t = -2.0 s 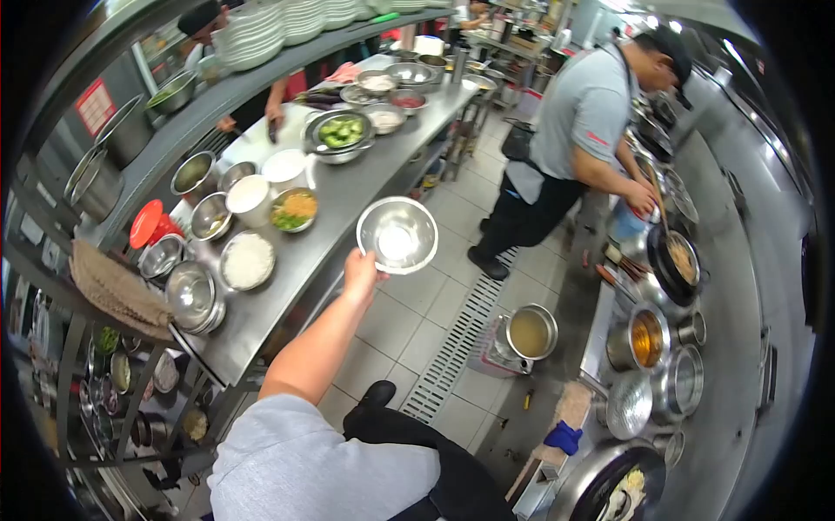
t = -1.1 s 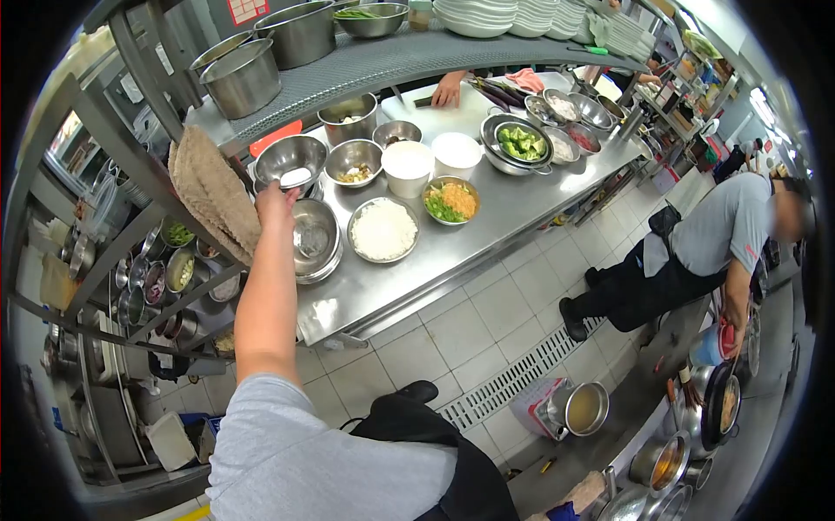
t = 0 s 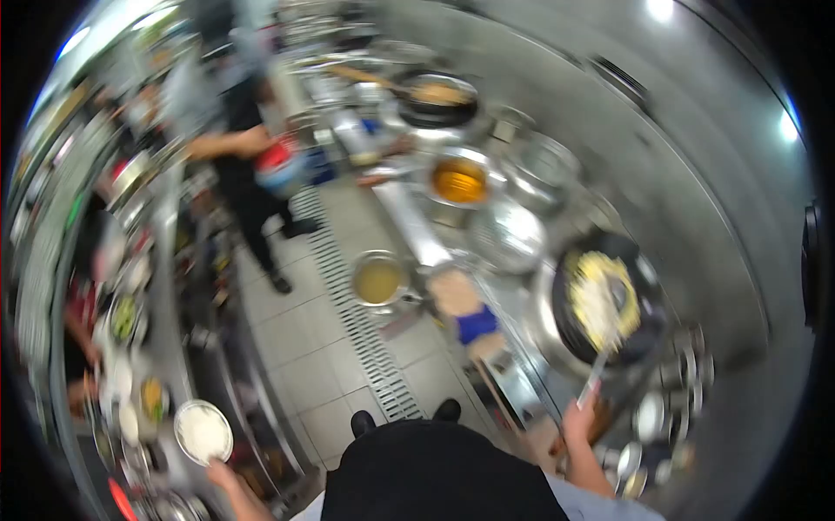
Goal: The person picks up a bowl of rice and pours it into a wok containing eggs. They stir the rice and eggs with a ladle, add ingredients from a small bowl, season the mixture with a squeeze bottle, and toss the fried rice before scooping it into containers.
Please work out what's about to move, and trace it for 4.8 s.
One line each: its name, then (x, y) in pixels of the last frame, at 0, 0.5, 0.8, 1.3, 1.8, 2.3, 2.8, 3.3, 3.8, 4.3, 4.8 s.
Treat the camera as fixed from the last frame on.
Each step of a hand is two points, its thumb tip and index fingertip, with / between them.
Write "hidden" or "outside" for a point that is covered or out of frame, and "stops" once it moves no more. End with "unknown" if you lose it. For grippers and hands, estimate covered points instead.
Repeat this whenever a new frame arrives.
steel rice bowl: (203, 432) (600, 263) (618, 298) (637, 254) (358, 350) (109, 476) (115, 509) (115, 509) hidden hidden hidden
steel ladle with wooden handle: (604, 345) (618, 371) (619, 380) (673, 332) (675, 305) (638, 326) (607, 341) (614, 351) (623, 337) (617, 333) (602, 341)
blue cloth: (476, 324) (476, 324) (476, 324) (476, 324) (476, 324) (476, 324) (476, 324) (476, 324) (474, 326) (481, 322) (494, 352)
left hand: (212, 455)/(213, 451) (563, 258)/(562, 256) (602, 304)/(610, 289) (607, 256)/(606, 245) (338, 359)/(344, 355) (130, 481)/(131, 478) (152, 426)/(160, 426) (473, 342)/(460, 343) (485, 321)/(472, 306) (473, 295)/(498, 311) (503, 337)/(510, 353)
right hand: (575, 404)/(598, 382) (589, 447)/(612, 426) (585, 460)/(610, 439) (644, 425)/(667, 400) (609, 379)/(618, 342) (479, 277)/(464, 238) (587, 388)/(606, 356) (575, 416)/(584, 399) (607, 393)/(625, 370) (605, 398)/(622, 373) (584, 399)/(607, 374)

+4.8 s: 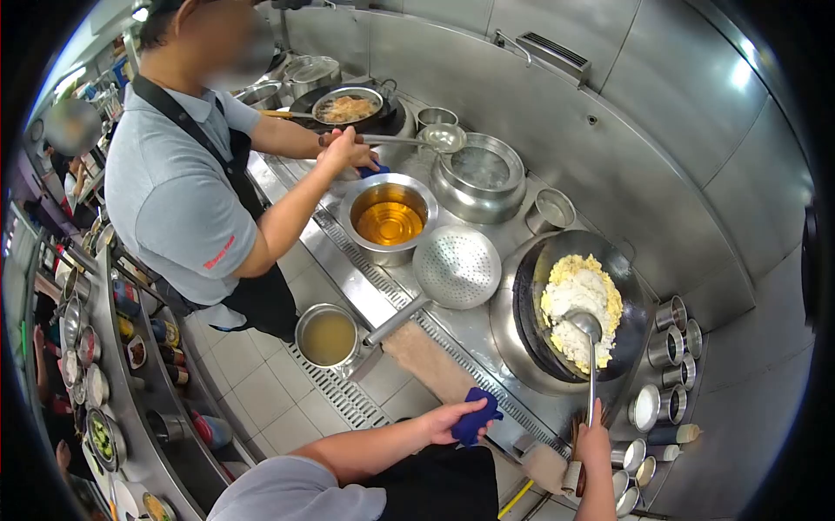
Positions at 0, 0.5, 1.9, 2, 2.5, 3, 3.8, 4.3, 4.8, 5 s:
steel ladle with wooden handle: (592, 365) (590, 368) (651, 324) (617, 348) (615, 388) (621, 392) (597, 395) (665, 388) (691, 317) (664, 307)
blue cloth: (476, 415) (470, 419) (547, 377) (549, 373) (548, 396) (543, 388) (539, 388) (544, 368) (507, 400) (499, 403)
large black wok: (587, 306) (587, 306) (591, 307) (592, 307) (592, 326) (593, 330) (599, 335) (604, 322) (611, 315) (611, 315)
white rice with scrambled egg: (581, 310) (583, 309) (596, 310) (595, 311) (599, 344) (607, 337) (597, 339) (593, 319) (635, 318) (620, 312)
left hand: (483, 399)/(494, 410) (482, 407)/(487, 416) (553, 355)/(554, 374) (559, 351)/(556, 365) (556, 382)/(557, 379) (554, 377)/(550, 376) (550, 378)/(549, 380) (556, 355)/(554, 359) (522, 380)/(520, 396) (515, 386)/(513, 399)
right hand: (583, 429)/(603, 398) (574, 428)/(595, 402) (638, 369)/(648, 353) (614, 371)/(617, 360) (620, 461)/(631, 433) (617, 468)/(636, 441) (598, 452)/(610, 428) (697, 435)/(688, 403) (722, 267)/(720, 292) (690, 253)/(693, 272)

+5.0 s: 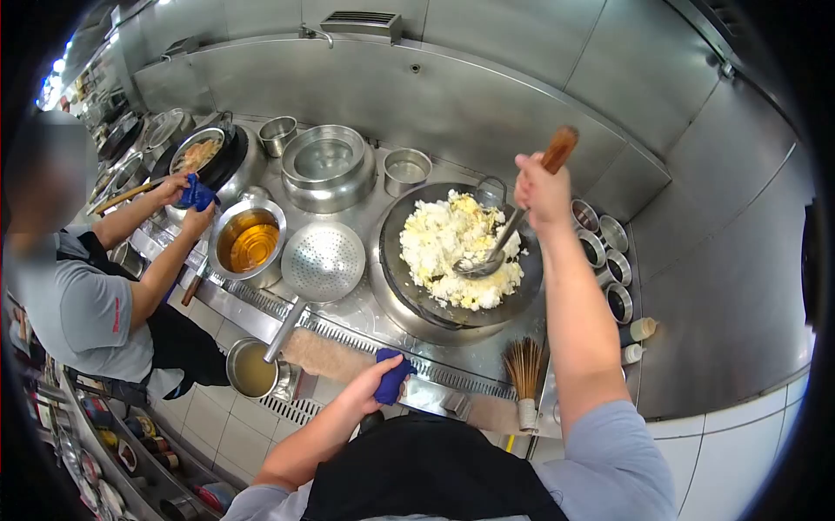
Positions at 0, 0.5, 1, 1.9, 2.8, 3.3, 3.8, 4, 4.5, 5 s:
steel ladle with wooden handle: (511, 225) (480, 219) (504, 217) (531, 255) (524, 227) (525, 200) (490, 207) (522, 213) (509, 240) (526, 243)
blue cloth: (391, 376) (387, 381) (417, 342) (433, 332) (434, 328) (432, 328) (436, 328) (435, 330) (438, 389) (437, 366)
large black wok: (462, 254) (462, 254) (462, 254) (474, 258) (475, 252) (475, 249) (468, 250) (470, 249) (465, 276) (468, 284)
white rice with scrambled egg: (461, 250) (460, 251) (468, 252) (477, 250) (467, 249) (468, 253) (465, 259) (474, 258) (466, 263) (464, 287)
left hand: (397, 356)/(405, 368) (392, 360)/(401, 369) (401, 312)/(428, 328) (438, 315)/(436, 320) (437, 313)/(436, 318) (437, 310)/(436, 315) (440, 309)/(439, 316) (440, 308)/(439, 318) (443, 358)/(440, 350) (437, 341)/(439, 346)
right hand: (521, 157)/(534, 175) (499, 171)/(512, 191) (500, 147)/(517, 163) (570, 194)/(576, 212) (547, 178)/(553, 192) (540, 132)/(549, 146) (496, 153)/(506, 164) (511, 151)/(527, 163) (537, 166)/(542, 176) (540, 166)/(550, 187)

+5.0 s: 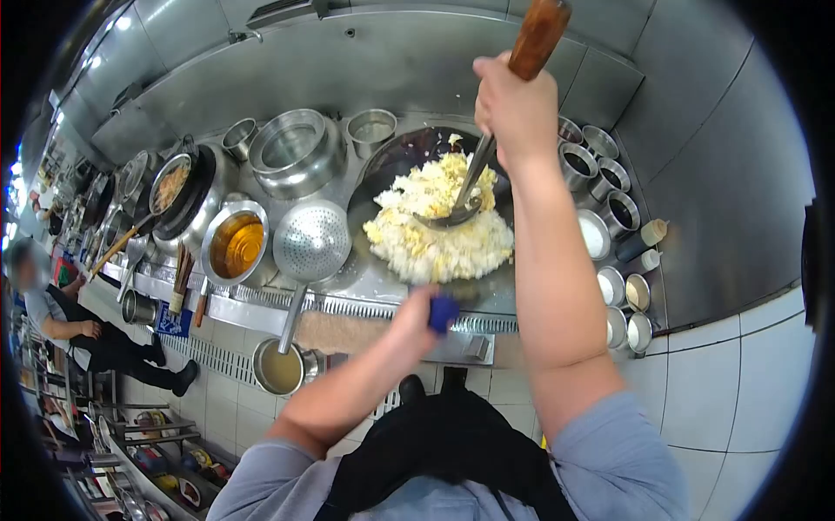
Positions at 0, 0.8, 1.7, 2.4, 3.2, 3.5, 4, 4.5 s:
steel ladle with wooden handle: (483, 154) (488, 164) (522, 75) (462, 150) (451, 118) (457, 141) (515, 168) (504, 130)
blue cloth: (441, 313) (442, 320) (439, 276) (417, 336) (410, 344) (408, 344) (420, 302) (441, 277)
large black wok: (441, 216) (440, 225) (440, 196) (440, 191) stops
white rice with scrambled egg: (440, 221) (439, 231) (428, 197) (421, 184) (433, 194) (424, 183) (447, 186) (444, 176)
left hand: (434, 286)/(438, 291) (435, 298)/(440, 300) (436, 256)/(436, 260) (423, 318)/(427, 321) (413, 326)/(419, 329) (411, 326)/(419, 331) (405, 276)/(431, 287) (440, 260)/(441, 259)
right hand: (471, 72)/(488, 89) (486, 69)/(505, 93) outside (467, 76)/(482, 89) (456, 63)/(466, 75) (451, 62)/(475, 77) (532, 106)/(548, 120) (530, 63)/(545, 81)

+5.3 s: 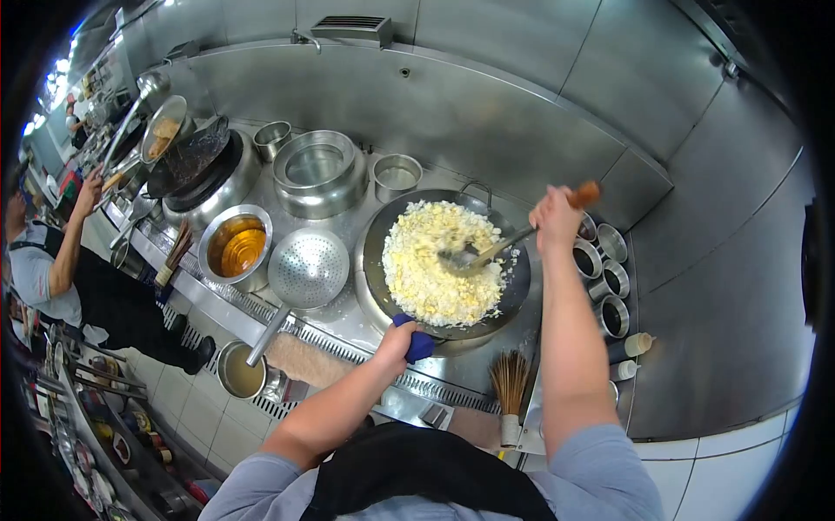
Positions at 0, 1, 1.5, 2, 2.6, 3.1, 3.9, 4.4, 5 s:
steel ladle with wooden handle: (509, 241) (488, 224) (470, 248) (465, 259) (497, 272) (475, 277) (477, 247) (476, 220) (472, 213)
blue cloth: (416, 341) (413, 341) (408, 355) (390, 382) (390, 408) (408, 358) (401, 387) (381, 385) (370, 396)
large black wok: (446, 263) (445, 263) (439, 278) (429, 292) (423, 304) (432, 286) (442, 263) stops
white rice with scrambled egg: (444, 262) (438, 268) (425, 304) (426, 298) (422, 322) (424, 310) (430, 263) (418, 263) (430, 274)
left hand: (418, 323)/(421, 322) (411, 317)/(414, 329) (409, 345)/(409, 342) (392, 365)/(393, 361) (393, 387)/(395, 382) (405, 335)/(411, 341) (413, 371)/(417, 381) (391, 371)/(397, 372) (379, 381)/(385, 384)
right hand: (550, 186)/(556, 201) (533, 152)/(538, 164) (498, 160)/(503, 171) (477, 177)/(482, 193) (536, 169)/(545, 196) (490, 166)/(501, 184) (506, 189)/(513, 204) (518, 156)/(525, 180) (480, 144)/(490, 159)

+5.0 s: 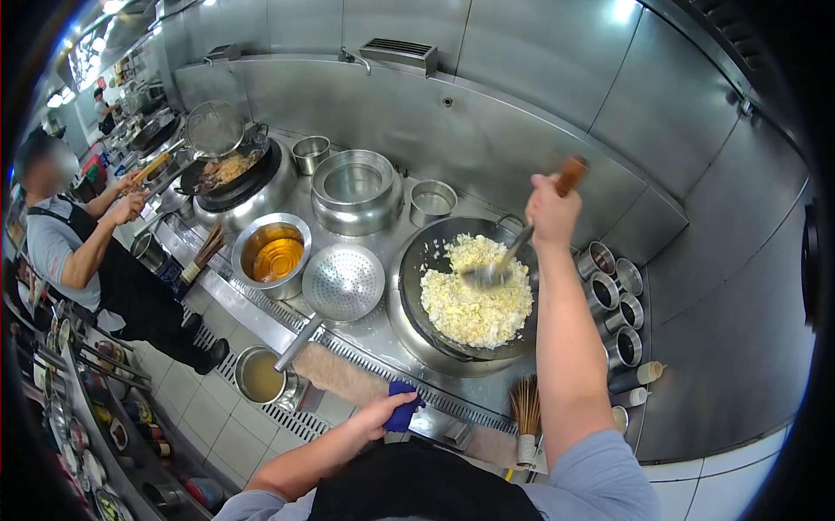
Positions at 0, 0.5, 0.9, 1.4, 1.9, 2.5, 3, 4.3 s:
steel ladle with wooden handle: (518, 242) (519, 245) (515, 273) (592, 285) (507, 277) (569, 249) (513, 264) (558, 245)
blue cloth: (402, 408) (404, 407) (407, 402) (442, 361) stops
left hand: (413, 394)/(416, 398) (416, 394)/(419, 397) (419, 387)/(422, 391) (437, 332)/(452, 351) (452, 341)/(450, 343) stops
right hand: (528, 181)/(538, 195) (544, 196)/(548, 207) (532, 213)/(543, 230) (649, 228)/(652, 248) (541, 231)/(545, 246) (619, 210)/(619, 226) (523, 214)/(531, 227) (611, 204)/(611, 221)

